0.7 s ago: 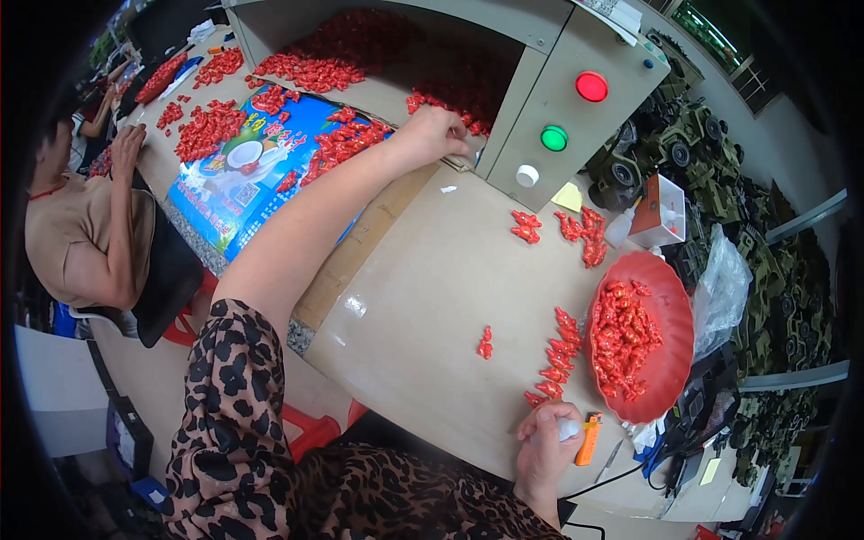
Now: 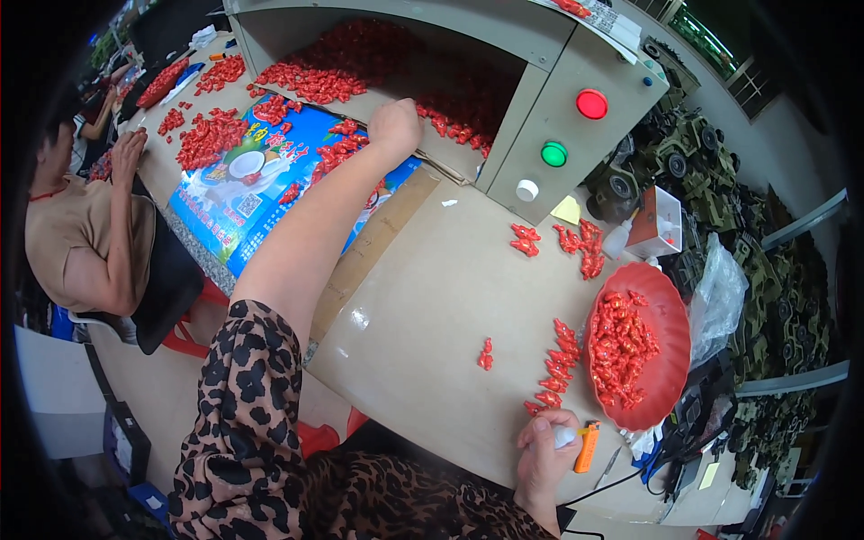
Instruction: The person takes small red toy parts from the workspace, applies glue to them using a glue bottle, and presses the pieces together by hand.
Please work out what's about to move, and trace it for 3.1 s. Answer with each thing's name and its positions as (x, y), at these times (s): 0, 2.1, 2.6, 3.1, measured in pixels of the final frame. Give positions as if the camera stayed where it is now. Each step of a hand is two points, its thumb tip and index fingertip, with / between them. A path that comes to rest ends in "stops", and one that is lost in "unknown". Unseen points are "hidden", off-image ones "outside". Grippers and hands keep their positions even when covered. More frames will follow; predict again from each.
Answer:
small white glue bottle with yellow nozzle: (563, 436) (540, 432) stops
left hand: (422, 120)/(408, 112) (489, 403)/(487, 382) stops
right hand: (543, 420)/(547, 422) (531, 433)/(549, 422) stops

